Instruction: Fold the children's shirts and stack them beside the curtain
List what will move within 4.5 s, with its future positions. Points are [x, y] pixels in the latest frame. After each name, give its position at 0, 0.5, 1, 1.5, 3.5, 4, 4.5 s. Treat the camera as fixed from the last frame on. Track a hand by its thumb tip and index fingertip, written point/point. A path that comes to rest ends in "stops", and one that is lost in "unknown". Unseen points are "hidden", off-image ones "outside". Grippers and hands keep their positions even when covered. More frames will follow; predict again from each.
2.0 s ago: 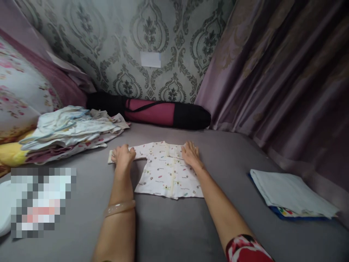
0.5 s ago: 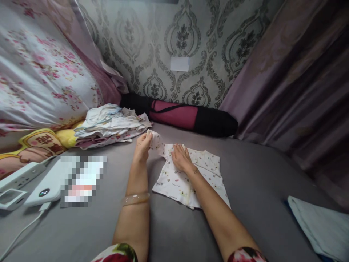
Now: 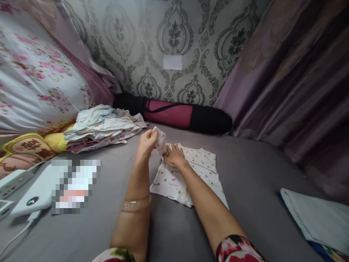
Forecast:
left hand: [161, 131]/[159, 135] [178, 134]/[177, 139] [169, 139]/[171, 138] [171, 156]/[175, 145] unknown
right hand: [164, 153]/[167, 146] [192, 150]/[189, 150] [193, 150]/[191, 149] unknown

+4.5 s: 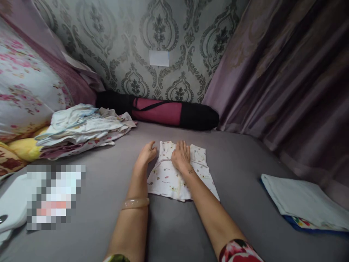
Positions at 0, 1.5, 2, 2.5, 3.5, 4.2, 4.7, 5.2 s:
white patterned baby shirt with yellow placket: [180, 170] [181, 171] [184, 174] [184, 169] [183, 154] stops
left hand: [155, 148]/[156, 142] [156, 169]/[151, 160] [153, 197]/[158, 183] [156, 173]/[158, 170] [164, 144]/[162, 144] [177, 151]/[177, 150] [178, 153]/[174, 146] [172, 150]/[167, 143]
right hand: [174, 151]/[177, 143] [211, 181]/[211, 174] [218, 204]/[207, 190] [213, 180]/[211, 179] [205, 151]/[205, 151] [191, 152]/[189, 147] [187, 155]/[187, 147] [192, 153]/[196, 147]

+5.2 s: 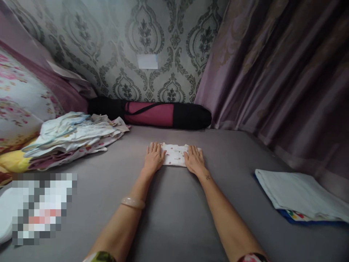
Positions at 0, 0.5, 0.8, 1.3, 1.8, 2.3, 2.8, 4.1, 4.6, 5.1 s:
left hand: [165, 151]/[160, 144] [164, 152]/[158, 146] [170, 150]/[166, 144] [174, 153]/[171, 147] [175, 154]/[175, 148] [166, 152]/[169, 146] [173, 154]/[172, 148] [159, 149]/[158, 147] [159, 149]/[160, 143] [160, 147]/[160, 144]
right hand: [185, 153]/[190, 146] [189, 155]/[194, 149] [185, 153]/[188, 146] [181, 155]/[183, 148] [178, 155]/[178, 148] [171, 155]/[171, 149] [177, 155]/[178, 148] [195, 152]/[196, 148] [195, 151]/[196, 144] [197, 150]/[194, 148]

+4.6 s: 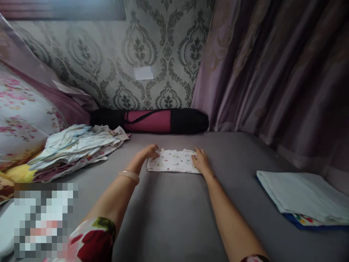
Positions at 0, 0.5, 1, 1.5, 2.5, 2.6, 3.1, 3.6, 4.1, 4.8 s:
white patterned baby shirt with yellow placket: [174, 161] [175, 160] [173, 162] [174, 187] stops
left hand: [158, 156]/[158, 149] [158, 154]/[158, 150] [149, 164]/[151, 157] [141, 195]/[149, 188] [172, 203]/[171, 180] [172, 203]/[170, 179] [173, 203]/[160, 175] [168, 188]/[171, 174] [168, 189]/[169, 177] [159, 185]/[158, 173]
right hand: [193, 155]/[194, 149] [195, 155]/[193, 153] [200, 162]/[196, 154] [204, 194]/[194, 189] [174, 194]/[172, 179] [173, 194]/[173, 179] [181, 187]/[191, 175] [173, 187]/[172, 174] [171, 190]/[170, 177] [180, 188]/[180, 175]

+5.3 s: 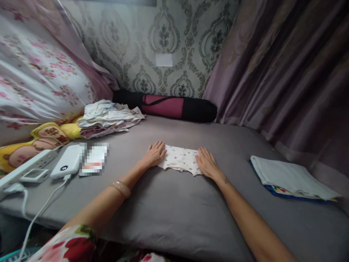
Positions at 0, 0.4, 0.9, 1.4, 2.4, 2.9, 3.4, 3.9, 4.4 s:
white patterned baby shirt with yellow placket: [181, 159] [181, 159] [181, 159] [181, 159] [178, 159] [175, 159] [176, 159] [230, 161] [292, 171]
left hand: [165, 151]/[165, 144] [164, 151]/[163, 144] [172, 153]/[170, 147] [178, 154]/[179, 150] [155, 148]/[151, 147] [162, 152]/[157, 154] [166, 148]/[161, 150] [223, 148]/[215, 147] [275, 159]/[269, 159]
right hand: [197, 157]/[199, 149] [198, 158]/[200, 151] [190, 157]/[192, 150] [182, 157]/[182, 149] [213, 155]/[209, 157] [201, 159]/[202, 162] [203, 164]/[202, 162] [257, 164]/[254, 164] [317, 169]/[317, 169]

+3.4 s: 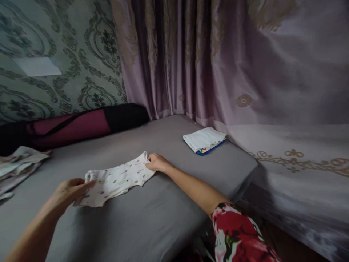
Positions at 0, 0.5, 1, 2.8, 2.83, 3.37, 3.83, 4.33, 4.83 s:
white patterned baby shirt with yellow placket: [117, 180] [166, 150] [204, 132] [157, 139] stops
left hand: [94, 179]/[87, 186] [150, 145]/[145, 147] [192, 132]/[189, 133] [97, 172]/[94, 171] [97, 172]/[93, 171] [95, 172]/[89, 170] [94, 174]/[90, 171] outside outside
right hand: [147, 166]/[147, 165] [185, 141]/[184, 142] [213, 125]/[214, 125] unknown

